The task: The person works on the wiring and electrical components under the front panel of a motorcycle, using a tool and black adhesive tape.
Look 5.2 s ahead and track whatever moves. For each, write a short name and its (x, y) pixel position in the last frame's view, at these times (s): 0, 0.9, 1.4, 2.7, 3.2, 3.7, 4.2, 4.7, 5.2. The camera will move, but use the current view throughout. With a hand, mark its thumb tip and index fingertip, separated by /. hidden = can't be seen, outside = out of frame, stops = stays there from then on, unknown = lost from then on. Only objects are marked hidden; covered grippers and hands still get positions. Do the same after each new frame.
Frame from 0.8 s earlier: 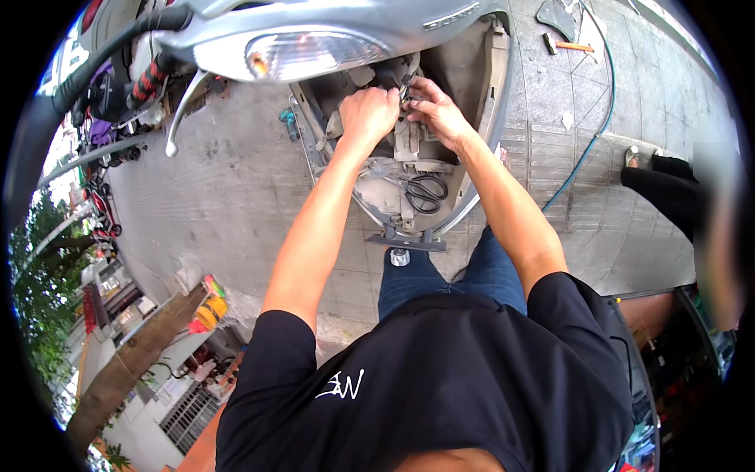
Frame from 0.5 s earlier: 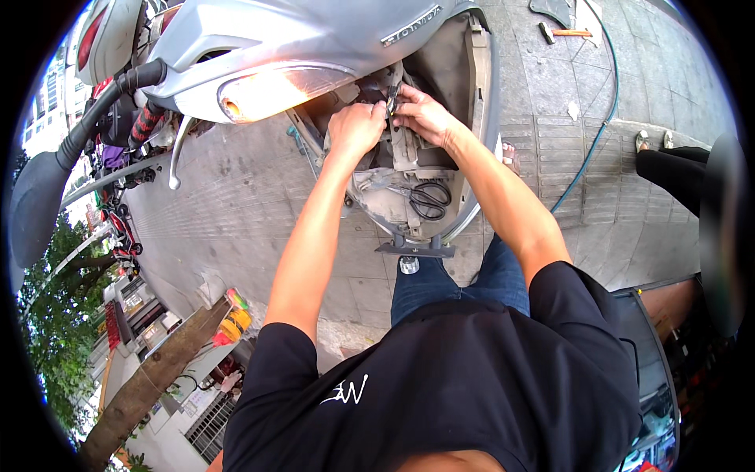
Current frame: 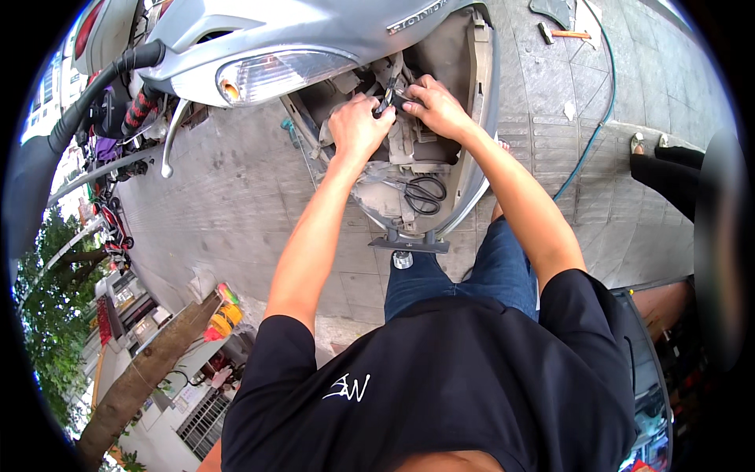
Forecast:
roll of black adhesive tape: (403, 101) (391, 87) (379, 83) (406, 92) (419, 94) (399, 91) (377, 88) (382, 74) (396, 90)
left hand: (393, 109)/(376, 108) (386, 98)/(381, 102) (398, 94)/(386, 99) (397, 100)/(386, 97) (397, 100)/(387, 91) (392, 106)/(381, 104) (399, 102)/(392, 99) (389, 85)/(381, 102) (388, 92)/(385, 106)
right hand: (405, 107)/(408, 96) (385, 99)/(383, 78) (374, 83)/(394, 72) (411, 91)/(417, 89) (428, 95)/(428, 92) (360, 92)/(373, 78) (403, 93)/(389, 78) (394, 79)/(393, 66) (400, 94)/(399, 90)

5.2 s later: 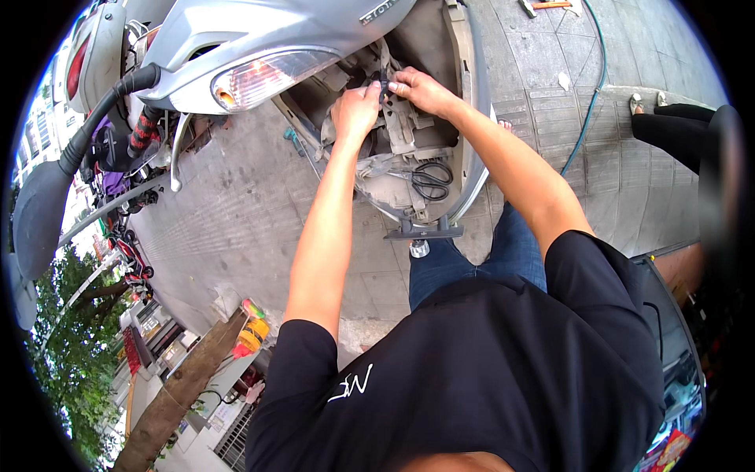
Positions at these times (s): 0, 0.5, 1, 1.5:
roll of black adhesive tape: (386, 87) (375, 105) (371, 99) (370, 107)
left hand: (378, 90)/(378, 104) (377, 110)/(371, 97) (378, 107)/(356, 87) (358, 104)/(356, 93)
right hand: (390, 90)/(388, 87) (383, 117)/(391, 109) (389, 83)/(388, 87) (381, 97)/(378, 95)

